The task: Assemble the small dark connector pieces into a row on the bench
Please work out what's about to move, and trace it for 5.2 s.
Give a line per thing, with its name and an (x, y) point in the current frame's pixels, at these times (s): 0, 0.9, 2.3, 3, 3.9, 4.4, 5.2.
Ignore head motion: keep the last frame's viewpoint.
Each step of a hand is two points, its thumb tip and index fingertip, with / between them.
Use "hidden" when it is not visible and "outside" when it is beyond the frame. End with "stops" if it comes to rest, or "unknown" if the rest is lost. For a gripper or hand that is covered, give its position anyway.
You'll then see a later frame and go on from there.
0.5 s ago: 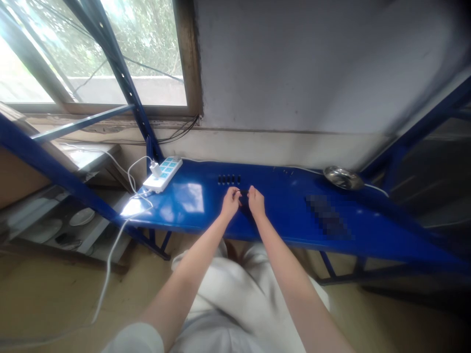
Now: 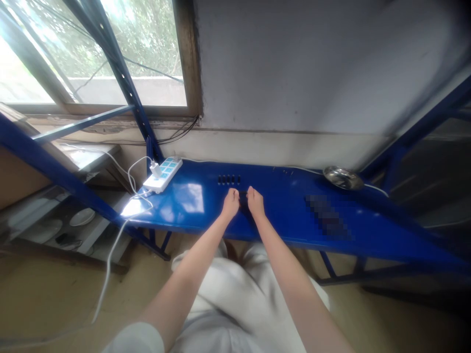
small dark connector piece: (244, 194) (245, 194) (246, 194) (246, 186) (239, 193) (238, 194) (261, 176)
right hand: (251, 187)/(248, 197) (254, 186)/(250, 197) (253, 186)/(251, 198) (252, 187)/(249, 191) (239, 195)/(237, 196) (239, 193)/(240, 197) (259, 177)/(259, 178)

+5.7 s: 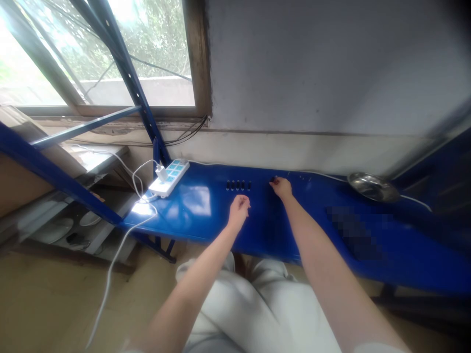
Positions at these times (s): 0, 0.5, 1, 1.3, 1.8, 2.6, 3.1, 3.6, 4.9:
small dark connector piece: (249, 184) (249, 184) (249, 184) (249, 184) (249, 184) (249, 187) (284, 191) (281, 202) (251, 206)
right hand: (271, 184)/(272, 184) (274, 185)/(273, 184) (275, 185)/(274, 184) (274, 185)/(274, 185) (271, 191)/(271, 188) (248, 190)/(248, 188) (281, 190)/(278, 182) (279, 202)/(278, 192) (260, 204)/(260, 205)

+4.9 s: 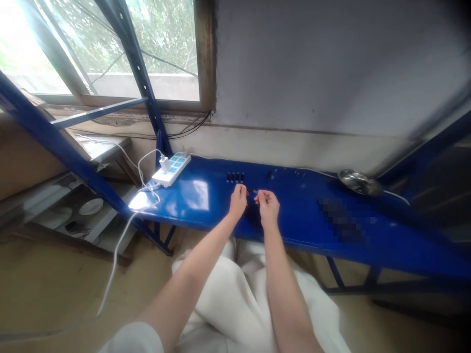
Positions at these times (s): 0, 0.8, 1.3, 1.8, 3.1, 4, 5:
small dark connector piece: (251, 193) (251, 194) (254, 195) (261, 194) (270, 176) stops
right hand: (259, 191)/(259, 193) (255, 195)/(253, 194) (251, 197)/(249, 197) (256, 193)/(258, 197) (268, 180)/(269, 181) (269, 182)/(270, 181) (272, 184)/(274, 184)

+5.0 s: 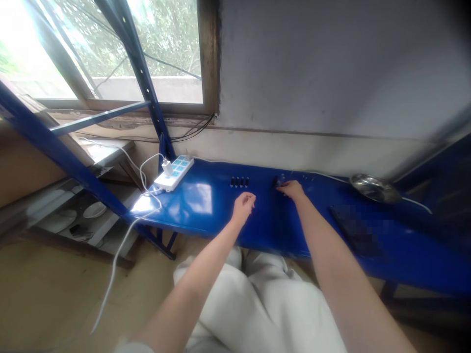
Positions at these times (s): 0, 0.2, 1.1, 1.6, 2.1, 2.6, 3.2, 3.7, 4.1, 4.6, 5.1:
small dark connector piece: (247, 181) (247, 181) (247, 184) (262, 194) (257, 199) (257, 198) (259, 200) (266, 196) (260, 195) (252, 199) (249, 201)
left hand: (254, 197)/(256, 200) (249, 196)/(253, 199) (247, 196)/(251, 200) (255, 194)/(254, 195) (256, 197)/(256, 195) (252, 196)/(253, 193) (253, 195)/(254, 196) (246, 192)/(249, 196) (251, 194)/(253, 198) (244, 192)/(247, 195) (244, 195)/(243, 193)
right hand: (278, 189)/(281, 189) (273, 190)/(273, 192) (246, 187)/(247, 186) (261, 193)/(261, 190) (260, 198)/(257, 197) (267, 193)/(262, 192) (266, 192)/(262, 200) (273, 191)/(267, 197) (264, 193)/(260, 195) (251, 199)/(249, 199) (248, 202)/(245, 202)

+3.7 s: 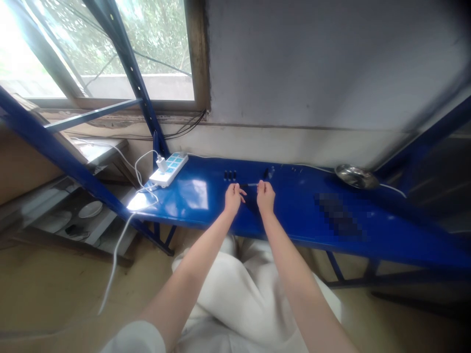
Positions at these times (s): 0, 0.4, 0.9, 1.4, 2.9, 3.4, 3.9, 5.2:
small dark connector piece: (255, 185) (250, 185) (242, 189) (240, 192) (269, 176) stops
right hand: (262, 181)/(258, 187) (254, 184)/(251, 187) (243, 191)/(241, 191) (240, 193)/(237, 194) (265, 180)/(266, 181) (270, 182)/(270, 182) (268, 184)/(269, 184) (274, 183)/(273, 182)

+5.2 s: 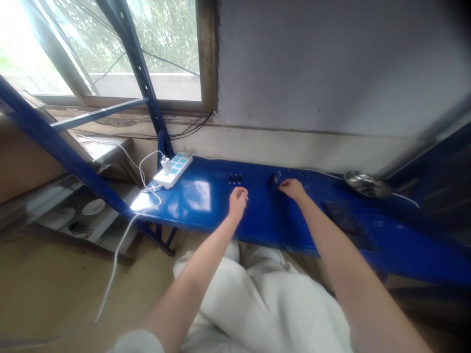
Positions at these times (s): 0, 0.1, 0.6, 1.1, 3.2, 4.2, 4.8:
small dark connector piece: (240, 178) (240, 178) (240, 178) (240, 178) (244, 181) (255, 192) (254, 193)
left hand: (246, 192)/(247, 194) (246, 192)/(247, 194) (247, 192)/(248, 193) (246, 192)/(247, 193) (238, 187)/(233, 182) (251, 191)/(251, 189) (247, 189)/(248, 194)
right hand: (281, 188)/(280, 187) (280, 188)/(279, 187) (277, 186)/(277, 185) (276, 187)/(277, 187) (246, 181)/(245, 181) (265, 187)/(261, 196) (261, 189)/(259, 199)

